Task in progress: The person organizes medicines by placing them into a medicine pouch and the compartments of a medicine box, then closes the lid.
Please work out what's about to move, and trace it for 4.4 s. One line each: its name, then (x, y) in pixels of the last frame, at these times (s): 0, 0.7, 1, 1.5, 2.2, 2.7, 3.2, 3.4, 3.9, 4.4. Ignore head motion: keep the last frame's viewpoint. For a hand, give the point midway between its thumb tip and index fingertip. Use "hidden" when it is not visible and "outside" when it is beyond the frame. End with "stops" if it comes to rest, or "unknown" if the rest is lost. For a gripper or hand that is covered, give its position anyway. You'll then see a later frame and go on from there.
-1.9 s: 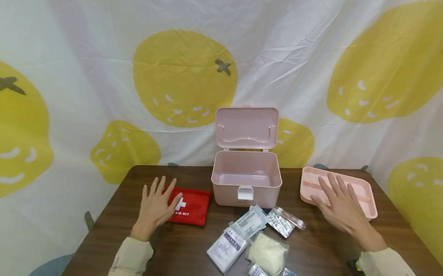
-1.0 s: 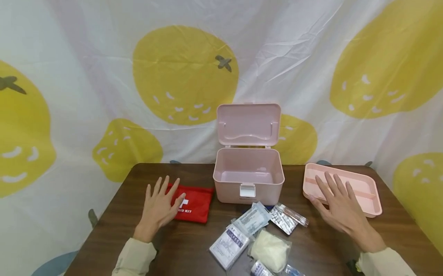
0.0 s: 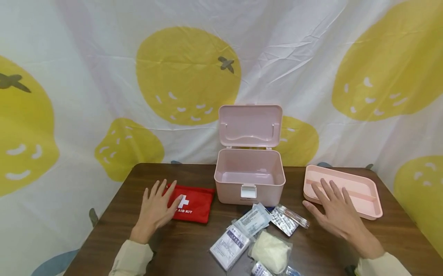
red first aid pouch: (189, 204) (189, 204) (189, 204) (189, 204) (189, 204) (184, 206) (186, 212) (187, 214) (189, 218) (194, 222)
left hand: (183, 187) (173, 187) (167, 188) (161, 189) (163, 188) (167, 192) (169, 197) (170, 198) (172, 200) (182, 202)
right hand: (307, 189) (264, 207) (241, 213) (219, 208) (213, 203) (214, 203) (217, 206) (218, 207) (221, 212) (227, 213)

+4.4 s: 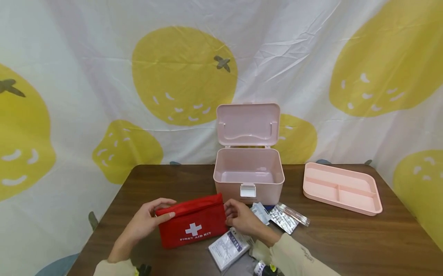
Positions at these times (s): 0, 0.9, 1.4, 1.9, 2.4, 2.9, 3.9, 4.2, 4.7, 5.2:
left hand: (181, 203) (194, 222) (195, 222) (196, 219) (196, 220) (195, 216) (192, 210) stops
right hand: (227, 212) (225, 211) (204, 231) (208, 240) (213, 231) (228, 212) (230, 231) stops

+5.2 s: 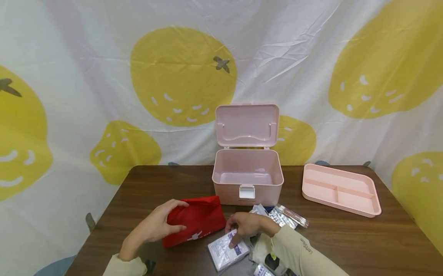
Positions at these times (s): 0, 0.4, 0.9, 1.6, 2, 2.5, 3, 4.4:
thick white packet with purple label: (228, 250) (228, 247) (231, 239) (214, 212) (200, 198) (198, 208) (195, 214) (196, 225)
right hand: (231, 236) (232, 232) (235, 227) (224, 202) (212, 191) (208, 202) (204, 208) (205, 221)

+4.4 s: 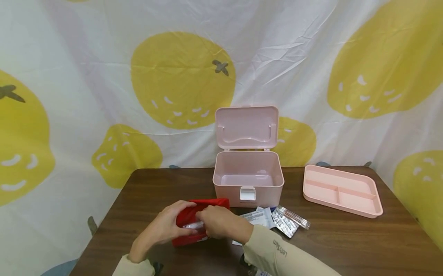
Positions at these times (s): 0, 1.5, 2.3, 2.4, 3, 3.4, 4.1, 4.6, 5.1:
small white and blue wipe sachet: (238, 242) (238, 242) (238, 242) (238, 242) (240, 237) (240, 238) (239, 235) stops
right hand: (207, 223) (230, 215) (243, 223) (243, 223) (240, 228) (241, 229) (240, 228) (241, 223) (242, 221)

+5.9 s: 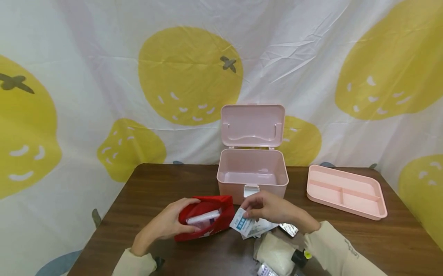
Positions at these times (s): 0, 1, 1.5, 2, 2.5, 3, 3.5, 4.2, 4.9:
small white and blue wipe sachet: (242, 222) (221, 203) (210, 209) (205, 220) (205, 224) (206, 225) hidden hidden hidden
right hand: (244, 212) (224, 195) (213, 201) (209, 212) (210, 218) (211, 219) (212, 218) (227, 206) (257, 211)

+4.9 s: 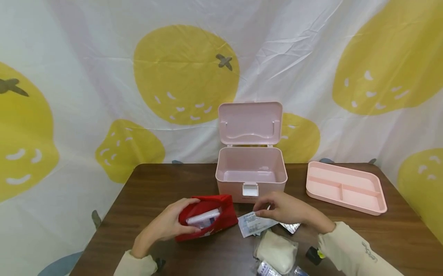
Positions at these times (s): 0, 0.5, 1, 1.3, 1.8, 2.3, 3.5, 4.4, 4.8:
flat pale blue printed dressing packet: (257, 223) (257, 223) (257, 222) (256, 223) (254, 225) (251, 229) (252, 216) (221, 197) (211, 190)
right hand: (256, 210) (263, 207) (265, 205) (265, 204) (267, 204) (261, 213) (266, 205) (249, 191) (239, 186)

